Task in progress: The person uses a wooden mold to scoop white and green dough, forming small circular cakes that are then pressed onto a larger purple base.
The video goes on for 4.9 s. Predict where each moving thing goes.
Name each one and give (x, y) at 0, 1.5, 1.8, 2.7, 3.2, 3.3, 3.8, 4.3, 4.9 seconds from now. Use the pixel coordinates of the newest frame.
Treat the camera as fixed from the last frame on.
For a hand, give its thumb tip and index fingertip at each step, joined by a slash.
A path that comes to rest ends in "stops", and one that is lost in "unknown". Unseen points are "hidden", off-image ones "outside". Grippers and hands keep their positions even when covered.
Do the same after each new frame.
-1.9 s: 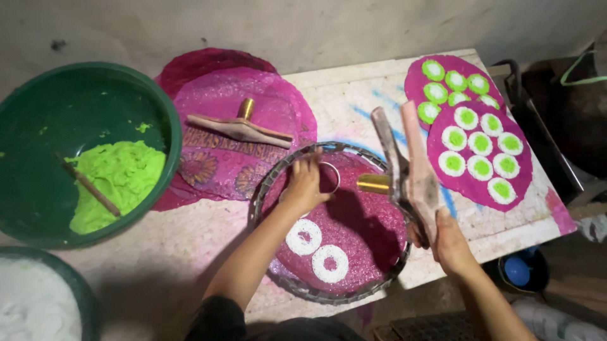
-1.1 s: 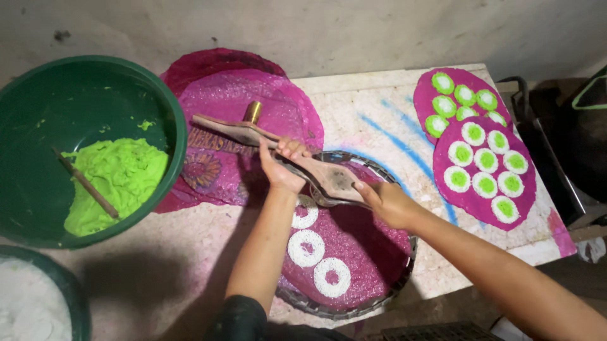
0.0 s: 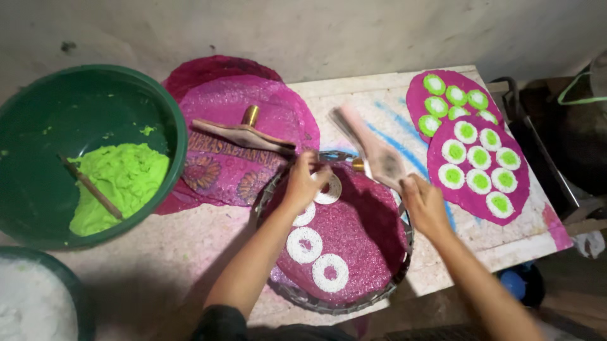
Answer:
wooden dough press with brass nozzle: (381, 163) hidden outside outside outside outside outside outside outside
thin ring mold: (325, 186) (331, 233) stops
left hand: (330, 170)/(315, 153) outside outside outside outside outside outside outside outside
right hand: (405, 178)/(405, 194) outside outside outside outside outside outside outside outside

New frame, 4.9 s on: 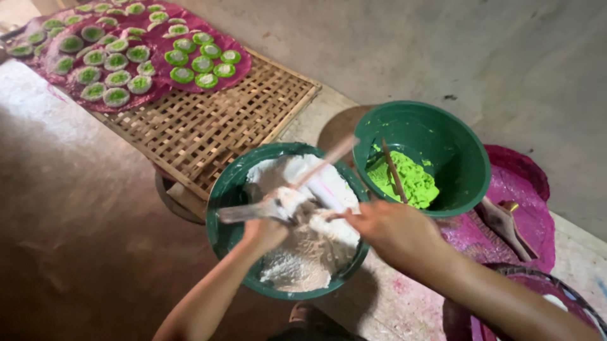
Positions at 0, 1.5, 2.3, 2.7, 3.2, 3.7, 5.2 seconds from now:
wooden dough press with brass nozzle: (287, 199) (304, 218) (299, 195) (309, 172) (295, 143) (475, 310) outside
wooden spatula for white dough: (346, 216) (373, 241) (408, 242) (350, 249) (338, 262) hidden hidden
left hand: (296, 212)/(300, 195) (313, 231)/(307, 217) (310, 210)/(309, 189) (317, 190)/(310, 149) (302, 163)/(294, 146) (407, 315)/(425, 309) outside
right hand: (370, 229)/(346, 215) (363, 255)/(349, 239) (407, 250)/(390, 229) (357, 257)/(348, 238) (349, 277)/(334, 250) (596, 323)/(547, 264) outside

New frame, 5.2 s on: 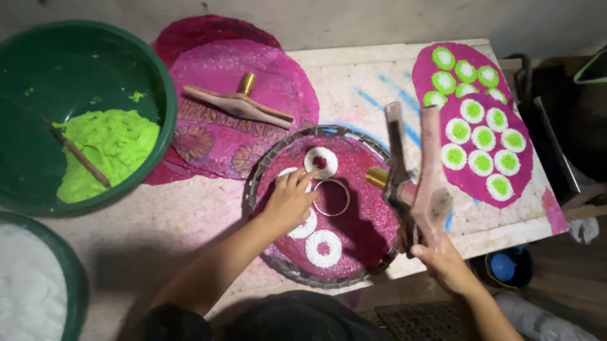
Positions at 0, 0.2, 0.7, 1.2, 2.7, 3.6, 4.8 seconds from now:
wooden dough press with brass nozzle: (417, 194) (378, 197) (352, 189) (346, 186) (464, 231) (377, 219) (395, 229)
thin ring mold: (331, 198) (324, 196) (324, 196) (324, 196) (360, 221) (354, 228) (354, 228)
left hand: (305, 210)/(311, 198) (321, 168)/(332, 151) (289, 140)/(301, 141) (290, 142)/(298, 146) (351, 246)/(371, 195) (319, 149)/(334, 170) (341, 179)/(361, 191)
right hand: (412, 248)/(412, 216) (405, 240)/(381, 234) (390, 200)/(396, 234) (373, 196)/(385, 220) (489, 268)/(438, 259) (407, 233)/(408, 263) (431, 248)/(430, 272)

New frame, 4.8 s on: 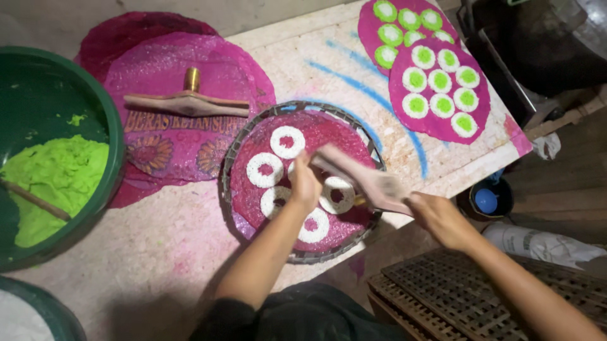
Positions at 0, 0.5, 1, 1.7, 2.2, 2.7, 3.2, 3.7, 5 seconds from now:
wooden dough press with brass nozzle: (375, 187) (444, 201) (447, 202) outside outside outside outside outside outside
thin ring mold: (337, 195) (336, 191) (341, 155) (327, 164) stops
left hand: (312, 151)/(334, 158) (342, 212)/(327, 162) (331, 173)/(330, 165) outside outside outside outside outside outside
right hand: (412, 196)/(416, 219) (464, 235)/(425, 239) (462, 234)/(427, 238) outside outside outside outside outside outside

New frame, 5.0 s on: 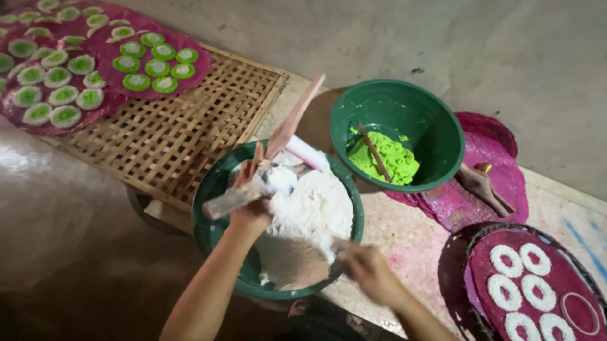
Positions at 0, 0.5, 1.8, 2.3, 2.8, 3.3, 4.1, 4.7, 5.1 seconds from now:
wooden dough press with brass nozzle: (273, 173) (289, 191) (278, 192) (275, 182) (276, 189) (236, 165) outside outside outside
round woven tray with purple liner: (537, 289) (537, 289) (537, 289) (537, 289) (537, 289) (537, 289) (537, 289) (535, 303) (520, 300)
wooden spatula for white dough: (330, 244) (353, 226) (317, 225) (318, 235) (357, 182) (324, 238) (288, 275) stops
left hand: (282, 189)/(276, 157) (284, 194)/(278, 165) (289, 208)/(270, 166) (275, 201)/(275, 162) (268, 226)/(276, 201) (254, 201)/(255, 188) outside (513, 312)/(508, 273) (459, 269)/(446, 241)
right hand: (340, 255)/(329, 244) (362, 233)/(355, 220) (333, 251)/(318, 215) (333, 250)/(322, 230) (366, 193)/(354, 174) (325, 250)/(314, 215) outside outside outside

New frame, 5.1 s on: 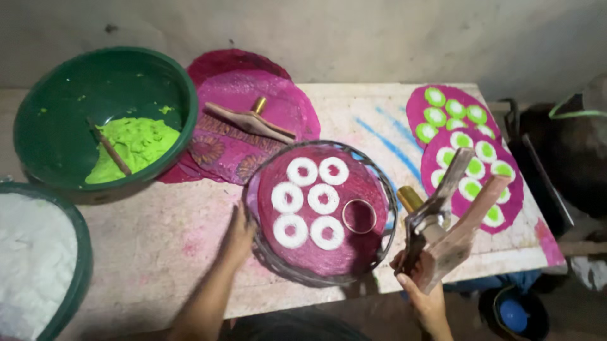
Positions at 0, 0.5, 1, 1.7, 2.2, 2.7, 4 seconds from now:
wooden dough press with brass nozzle: (441, 232) (444, 228) (431, 220) (377, 214) (306, 216) (283, 216) (361, 194)
thin ring mold: (358, 216) (358, 216) (302, 234) (283, 230) (270, 231) (270, 231) (277, 231)
left hand: (255, 217)/(238, 197) (248, 199)/(248, 184) (289, 231)/(280, 222) (280, 220)/(269, 210) (228, 184)/(242, 175) (211, 195)/(226, 189) (296, 252)/(270, 209)
right hand: (400, 277)/(406, 256) (396, 269)/(407, 246) (389, 260)/(402, 236) (371, 260)/(362, 244) (348, 216)/(358, 246) (309, 216)/(336, 249) (389, 211)/(373, 233)

